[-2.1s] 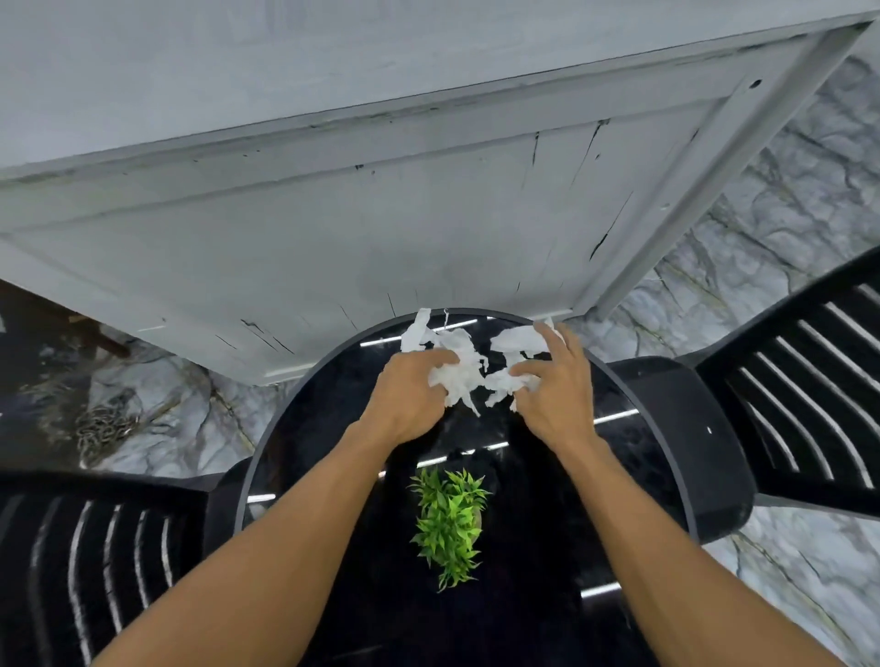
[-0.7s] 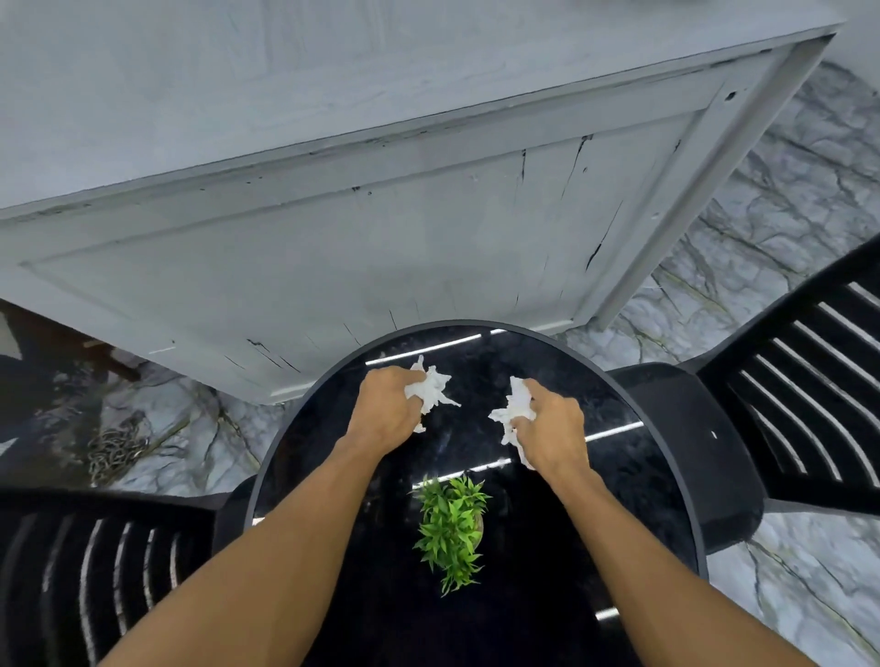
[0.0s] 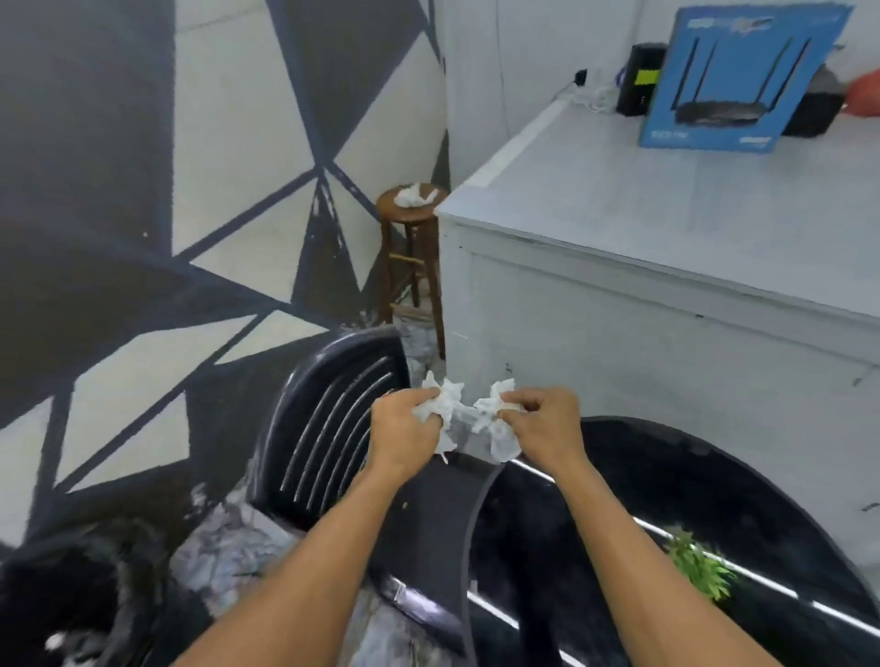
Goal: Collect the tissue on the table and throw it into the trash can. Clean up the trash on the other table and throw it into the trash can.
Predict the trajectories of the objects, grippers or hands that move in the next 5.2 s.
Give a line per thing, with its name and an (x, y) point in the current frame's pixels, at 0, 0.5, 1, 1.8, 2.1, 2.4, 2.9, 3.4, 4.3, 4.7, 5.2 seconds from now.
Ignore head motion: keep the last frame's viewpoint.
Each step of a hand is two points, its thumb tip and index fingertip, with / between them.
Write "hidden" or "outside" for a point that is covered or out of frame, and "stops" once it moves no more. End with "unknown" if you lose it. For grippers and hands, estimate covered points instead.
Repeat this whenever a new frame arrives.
crumpled white tissue: (443, 406) (2, 604) outside outside outside outside outside hidden hidden hidden hidden
crumpled white tissue: (495, 417) (42, 579) outside outside outside outside outside hidden hidden hidden hidden
left hand: (432, 418)/(437, 395) outside outside outside outside outside outside outside unknown
right hand: (504, 416)/(501, 399) (66, 572)/(60, 552) outside (21, 666)/(14, 656) outside outside/(82, 663) outside outside outside unknown

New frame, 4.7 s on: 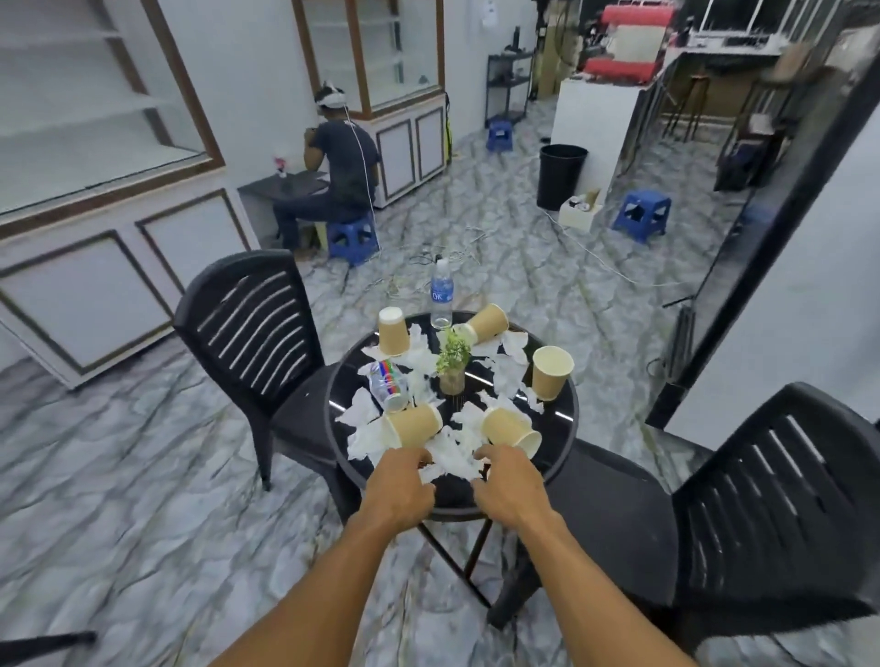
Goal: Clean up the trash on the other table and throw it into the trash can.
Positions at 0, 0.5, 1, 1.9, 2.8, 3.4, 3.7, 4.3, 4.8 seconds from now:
brown paper cup: (413, 426) (424, 420) (424, 439) outside outside outside outside outside hidden
brown paper cup: (510, 432) (491, 421) (505, 429) outside outside outside outside hidden hidden
left hand: (429, 484)/(428, 455) (423, 428)/(423, 401) (423, 431)/(418, 400) outside outside outside outside outside (461, 550)/(455, 513)
right hand: (480, 483)/(475, 452) (488, 420)/(493, 398) (496, 431)/(514, 406) outside outside outside outside outside (525, 557)/(522, 551)

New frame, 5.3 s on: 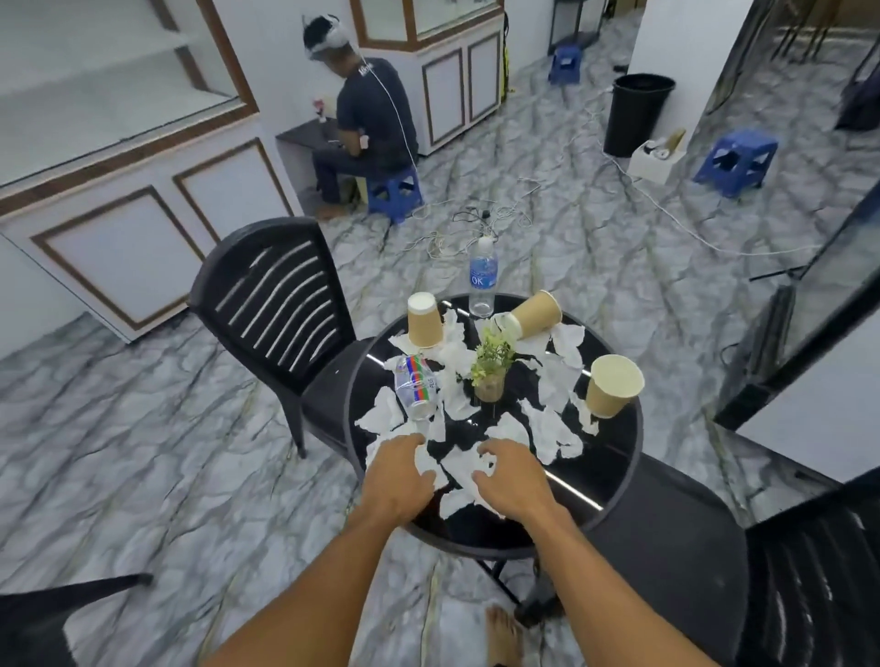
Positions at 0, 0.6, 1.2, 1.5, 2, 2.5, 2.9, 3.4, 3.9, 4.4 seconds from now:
brown paper cup: (425, 319) (425, 319) (427, 315) (424, 316) (415, 290) (549, 306) outside outside outside outside
colorful drink can: (417, 386) (412, 374) (415, 393) (412, 394) (416, 358) (592, 386) outside outside outside outside
left hand: (432, 469)/(420, 434) (391, 354)/(392, 347) (427, 308)/(422, 296) (424, 310)/(422, 292) (413, 290)/(401, 259) (550, 320)/(531, 270) outside outside outside outside
right hand: (475, 470)/(478, 445) (403, 358)/(410, 372) (394, 372)/(417, 368) (384, 383)/(419, 367) (390, 340)/(419, 322) (543, 364)/(617, 358) outside unknown

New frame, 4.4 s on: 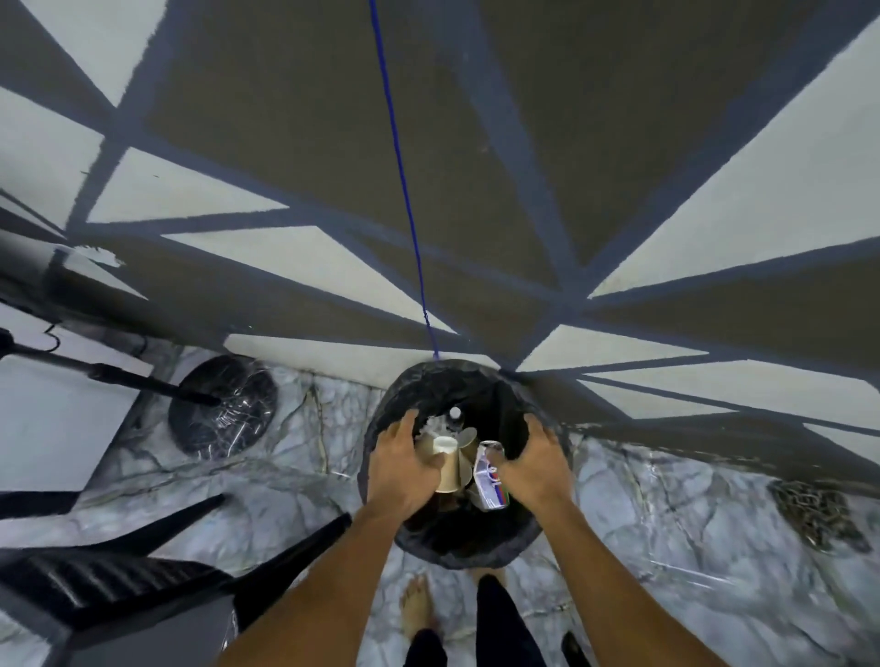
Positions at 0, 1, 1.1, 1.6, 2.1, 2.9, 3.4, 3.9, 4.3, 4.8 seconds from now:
left hand: (443, 449)/(410, 409) outside outside outside outside outside outside unknown
right hand: (489, 449)/(528, 414) outside outside outside outside outside outside outside outside outside

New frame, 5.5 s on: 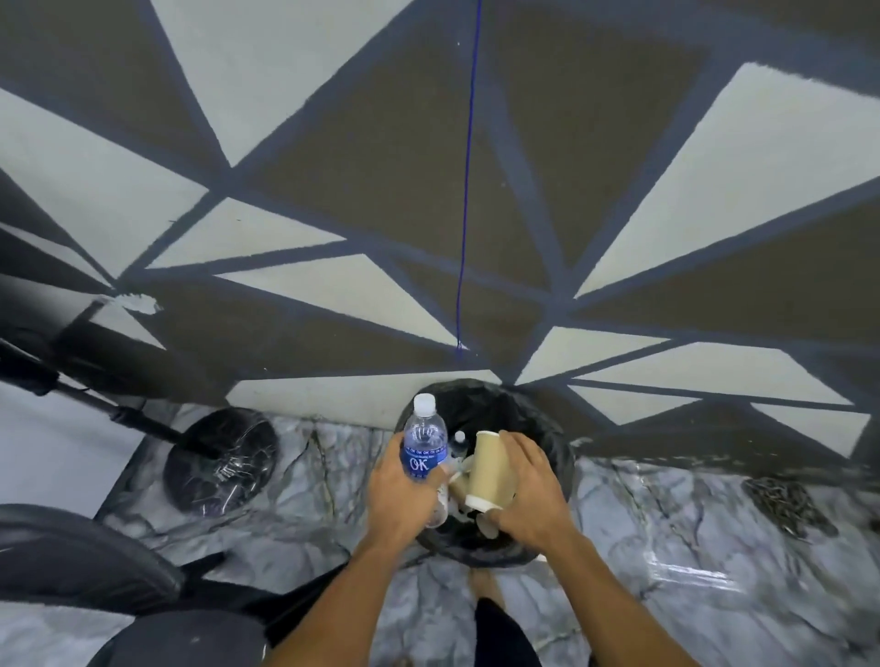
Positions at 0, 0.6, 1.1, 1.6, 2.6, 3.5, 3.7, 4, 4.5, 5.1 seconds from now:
plastic water bottle with blue label: (425, 447) (456, 466) (483, 522) stops
brown paper cup: (491, 470) (506, 429) hidden hidden hidden hidden hidden hidden hidden hidden
brown paper cup: outside outside outside outside outside outside outside (372, 553) (475, 462) (501, 438)
left hand: (449, 470)/(427, 445) (475, 418)/(440, 404) (368, 473)/(346, 456) outside outside outside outside (409, 580)/(349, 528) (500, 479)/(451, 430) (488, 422)/(473, 395)
right hand: (473, 508)/(503, 428) (516, 430)/(515, 386) (409, 449)/(391, 419) outside outside outside outside/(180, 640) (438, 560)/(425, 528) (531, 486)/(525, 474) (522, 425)/(515, 409)

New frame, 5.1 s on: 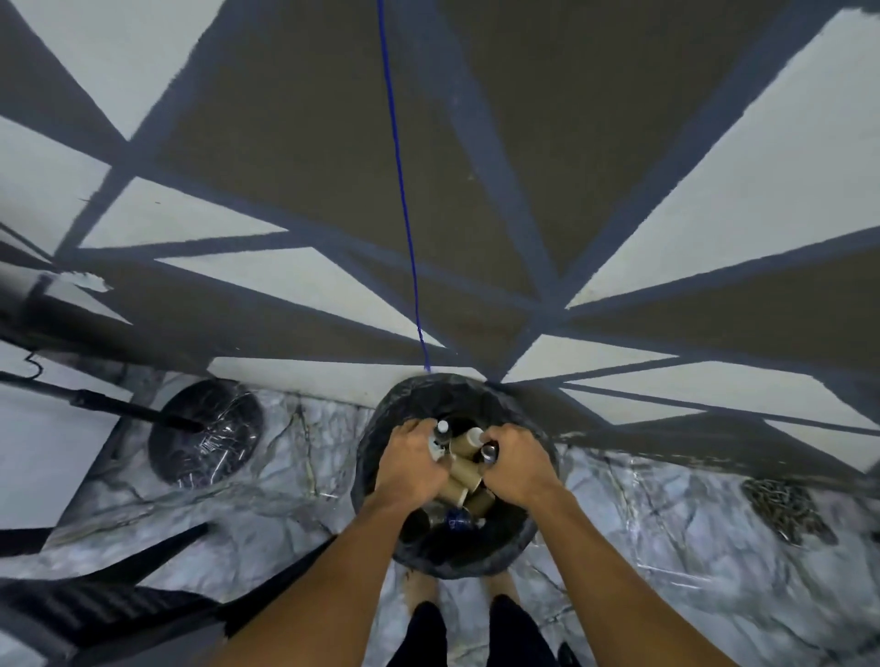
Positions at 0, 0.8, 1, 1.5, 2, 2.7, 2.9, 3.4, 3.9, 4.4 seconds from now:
left hand: (447, 459)/(435, 421) outside outside outside unknown
right hand: (486, 466)/(481, 443) (293, 619)/(281, 603) outside outside outside outside outside outside outside outside

